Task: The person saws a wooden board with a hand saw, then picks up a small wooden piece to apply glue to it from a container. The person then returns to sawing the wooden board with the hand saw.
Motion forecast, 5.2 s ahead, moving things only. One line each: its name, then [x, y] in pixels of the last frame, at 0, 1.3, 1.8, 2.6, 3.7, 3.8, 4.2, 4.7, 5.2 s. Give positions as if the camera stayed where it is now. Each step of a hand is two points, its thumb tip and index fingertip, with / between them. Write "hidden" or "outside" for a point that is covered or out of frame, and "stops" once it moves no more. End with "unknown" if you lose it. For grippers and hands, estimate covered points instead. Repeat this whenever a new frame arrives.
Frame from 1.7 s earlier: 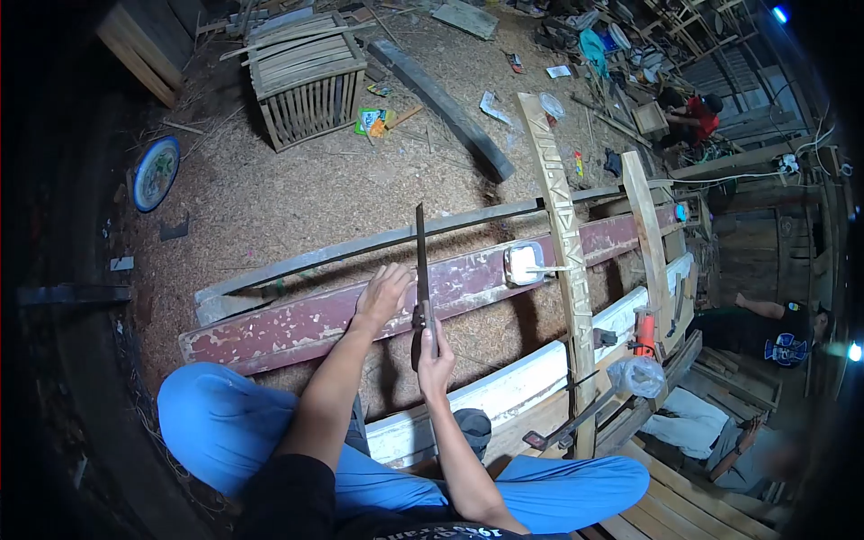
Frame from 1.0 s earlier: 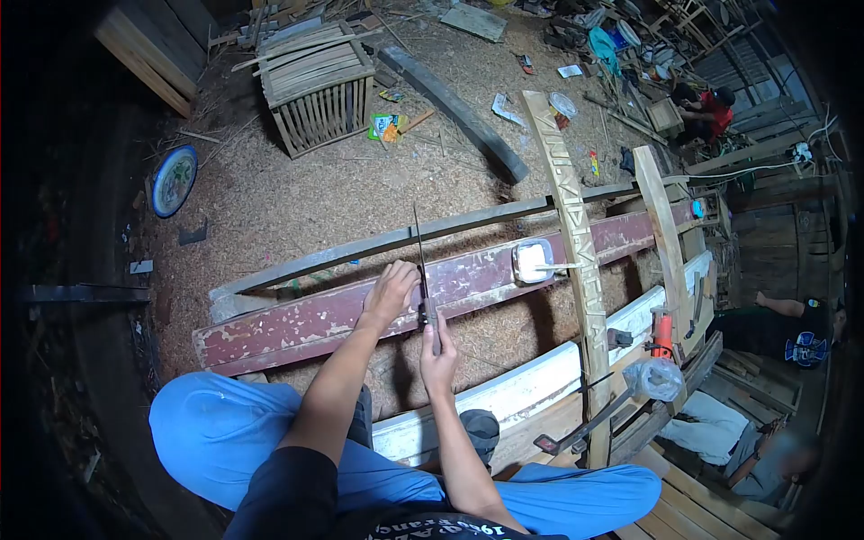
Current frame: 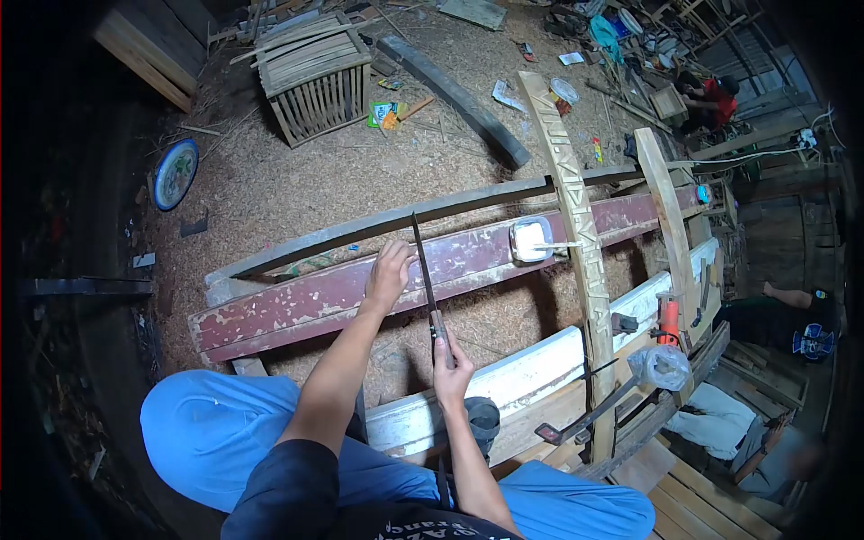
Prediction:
hand saw with a narrow dark blade: [431, 297] [421, 256] [432, 300] [425, 250] [435, 296] [436, 295] [434, 288] [436, 280] [437, 254]
right hand: [438, 338]/[447, 325] [427, 297]/[434, 283] [442, 343]/[448, 331] [437, 289]/[443, 278] [443, 341]/[450, 327] [446, 340]/[454, 326] [445, 336]/[452, 323] [444, 329]/[452, 313] [445, 294]/[452, 280]

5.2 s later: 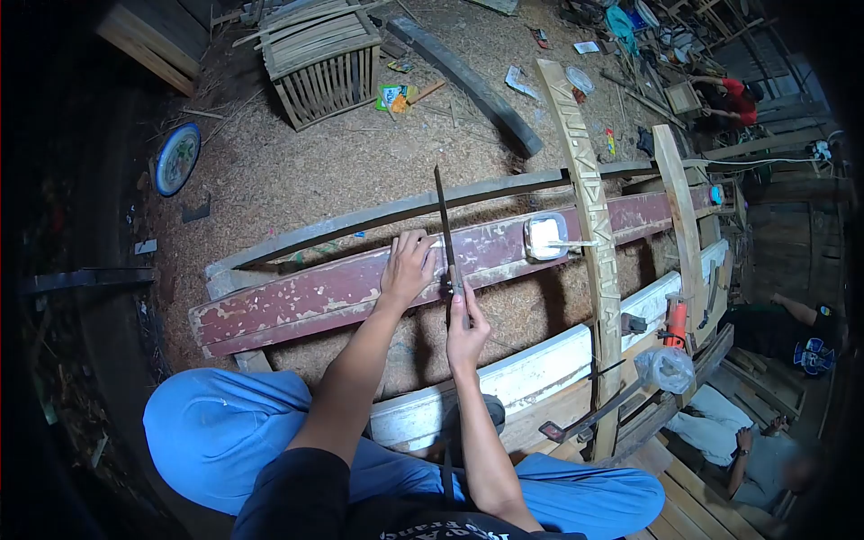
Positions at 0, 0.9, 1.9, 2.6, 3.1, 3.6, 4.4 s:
hand saw with a narrow dark blade: [450, 251] [443, 250] [462, 284] [452, 253] [448, 249] [453, 279] [468, 288]
right hand: [456, 294]/[464, 279] [447, 292]/[455, 275] [469, 337]/[479, 320] [464, 294]/[472, 282] [465, 293]/[472, 275] [463, 324]/[471, 308] [485, 325]/[488, 313]

